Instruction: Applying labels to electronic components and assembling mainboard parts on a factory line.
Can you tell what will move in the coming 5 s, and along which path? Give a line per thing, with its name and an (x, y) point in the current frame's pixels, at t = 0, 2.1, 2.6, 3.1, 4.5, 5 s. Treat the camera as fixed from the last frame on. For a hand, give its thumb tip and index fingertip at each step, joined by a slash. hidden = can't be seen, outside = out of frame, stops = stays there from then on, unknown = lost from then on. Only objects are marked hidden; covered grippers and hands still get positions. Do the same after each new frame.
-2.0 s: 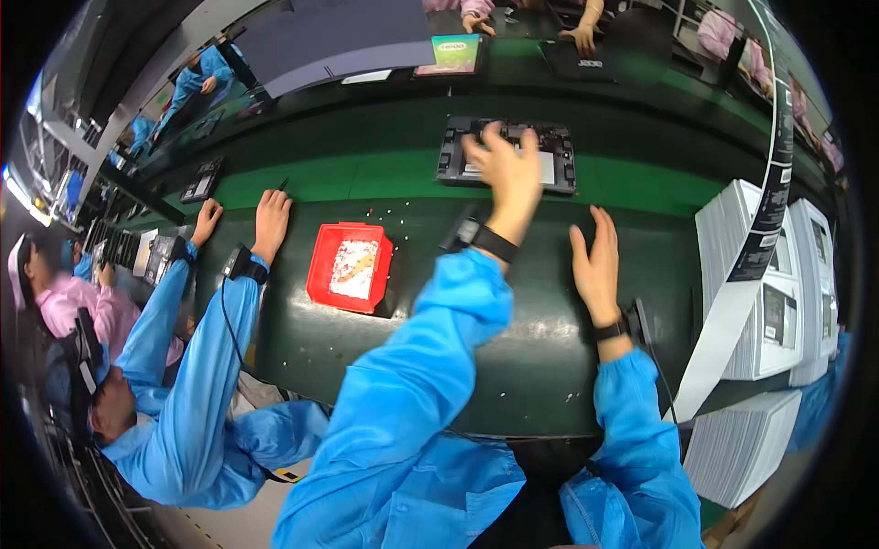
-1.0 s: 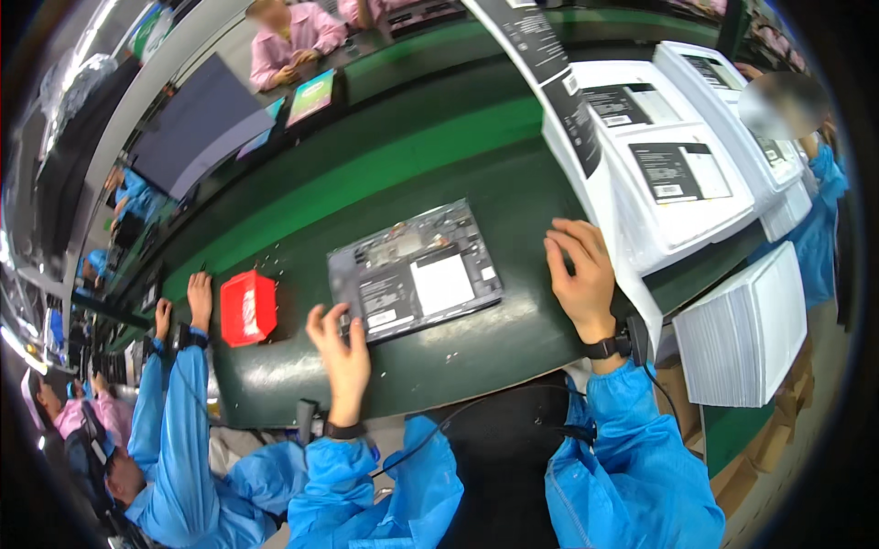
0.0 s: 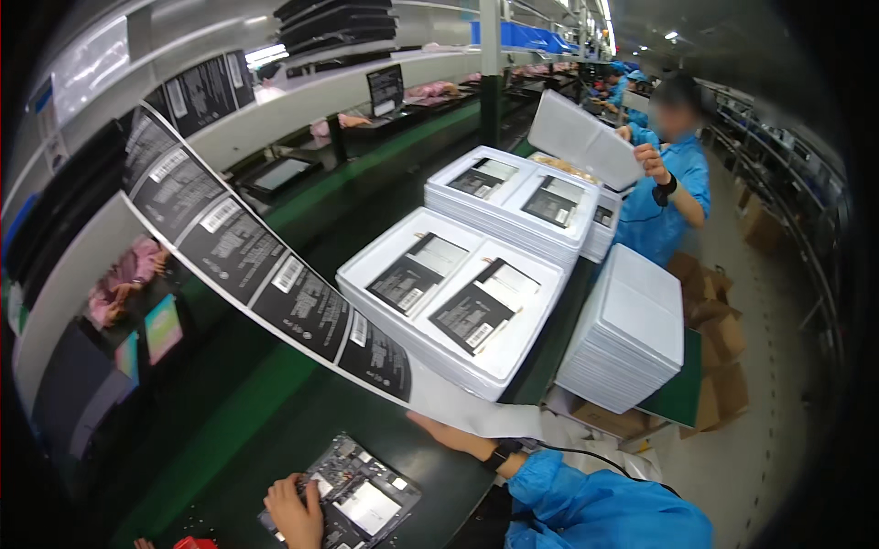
black tweezers: hidden hidden hidden (546, 163) (412, 234) (418, 236)
right hand: (414, 418)/(415, 399) (650, 195)/(642, 198) (594, 193)/(598, 153) (550, 134)/(531, 144) (397, 240)/(406, 242) (399, 239)/(414, 248)

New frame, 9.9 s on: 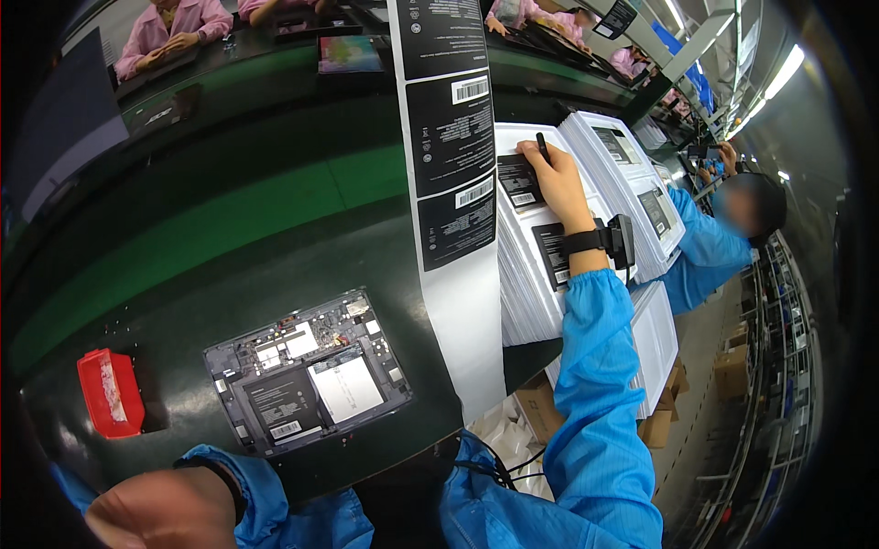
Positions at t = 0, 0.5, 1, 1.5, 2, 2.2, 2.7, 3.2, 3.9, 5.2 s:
open tablet chassis with battery and mainboard: (306, 375) (306, 375) (306, 375) (306, 376) (351, 449) (353, 450) stops
black tweezers: (544, 150) (543, 149) (542, 146) (497, 250) (419, 400) (422, 408) (411, 414) (388, 416) stops
right hand: (525, 143)/(523, 156) (524, 143)/(522, 153) (523, 140)/(522, 151) (630, 196)/(591, 164) (391, 407)/(394, 397) (393, 412)/(396, 407) (386, 417)/(385, 407) (364, 425)/(365, 408) stops

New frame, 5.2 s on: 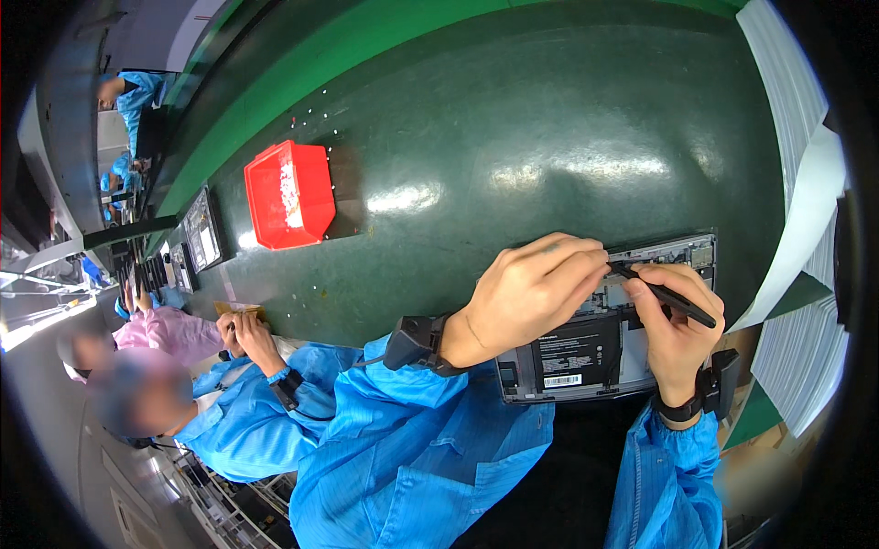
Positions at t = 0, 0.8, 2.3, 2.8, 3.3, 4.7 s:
open tablet chassis with battery and mainboard: (604, 321) (601, 328) (601, 315) (607, 326) (607, 323) (613, 286)
black tweezers: (665, 295) (679, 287) (671, 277) (674, 287) (664, 294) (723, 236)
left hand: (596, 275)/(600, 257) (389, 228)/(378, 216) (592, 266)/(588, 253) (575, 296)/(603, 261) (569, 297)/(597, 265) (481, 312)/(459, 256)
right hand: (633, 286)/(643, 271) (654, 284)/(664, 267) (644, 275)/(652, 259) (643, 282)/(651, 265) (632, 285)/(641, 268) (693, 233)/(699, 209)

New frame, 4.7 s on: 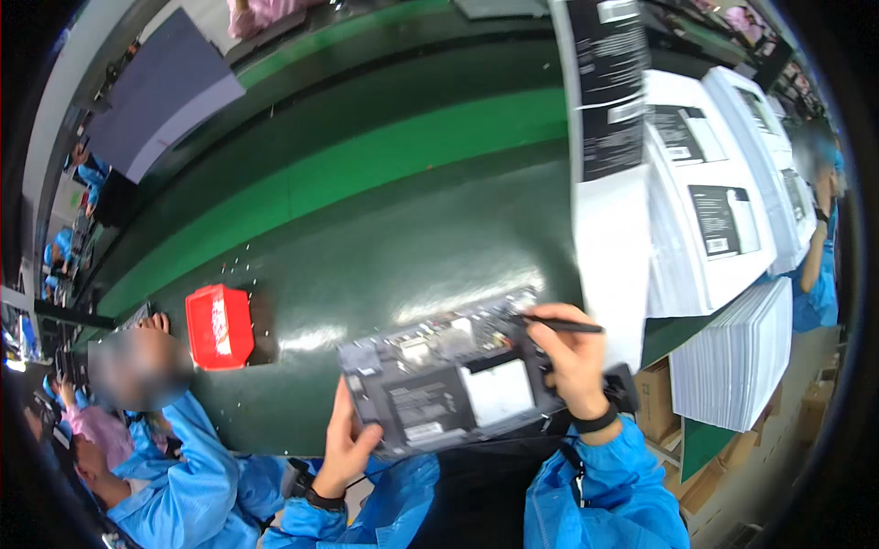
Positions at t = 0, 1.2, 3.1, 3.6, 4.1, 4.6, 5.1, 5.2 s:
open tablet chassis with battery and mainboard: (450, 377) (332, 120) stops
black tweezers: (560, 324) (502, 215) (482, 238) stops
left hand: (376, 418)/(356, 378) (471, 268)/(474, 262) (458, 252)/(454, 243) (459, 258)/(455, 251) (458, 255)/(444, 252) (458, 255)/(449, 244) (454, 246)/(455, 242) (453, 246)/(453, 243)
right hand: (532, 330)/(534, 310) (487, 215)/(486, 217) (469, 240)/(470, 235) stops

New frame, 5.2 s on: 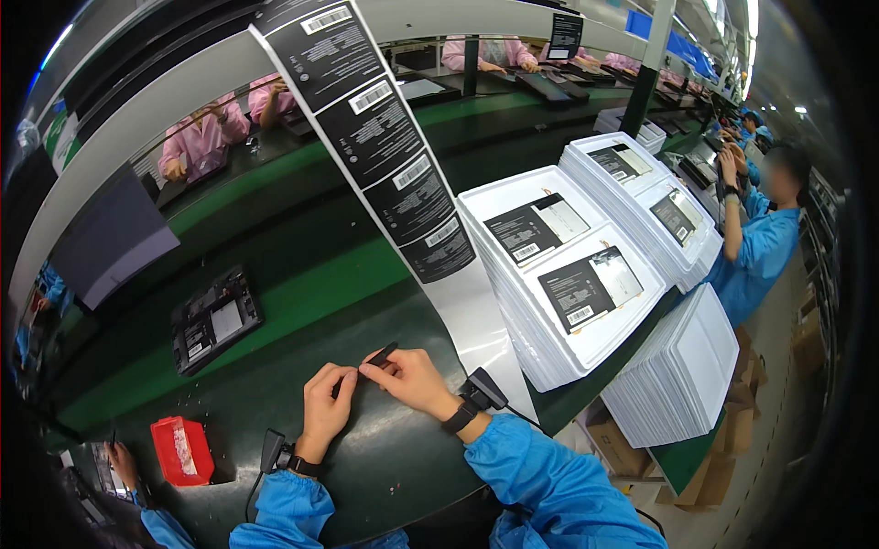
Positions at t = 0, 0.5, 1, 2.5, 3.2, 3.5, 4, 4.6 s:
black tweezers: (374, 361) (374, 365) (375, 365) (374, 365) (374, 363) (374, 365) (386, 348) (387, 350)
right hand: (366, 369)/(368, 365) (363, 372)/(368, 366) (365, 372)/(368, 367) (365, 372)/(368, 367) (365, 372)/(368, 367) (364, 372)/(368, 368) (377, 348)/(378, 348) (377, 349)/(377, 349)

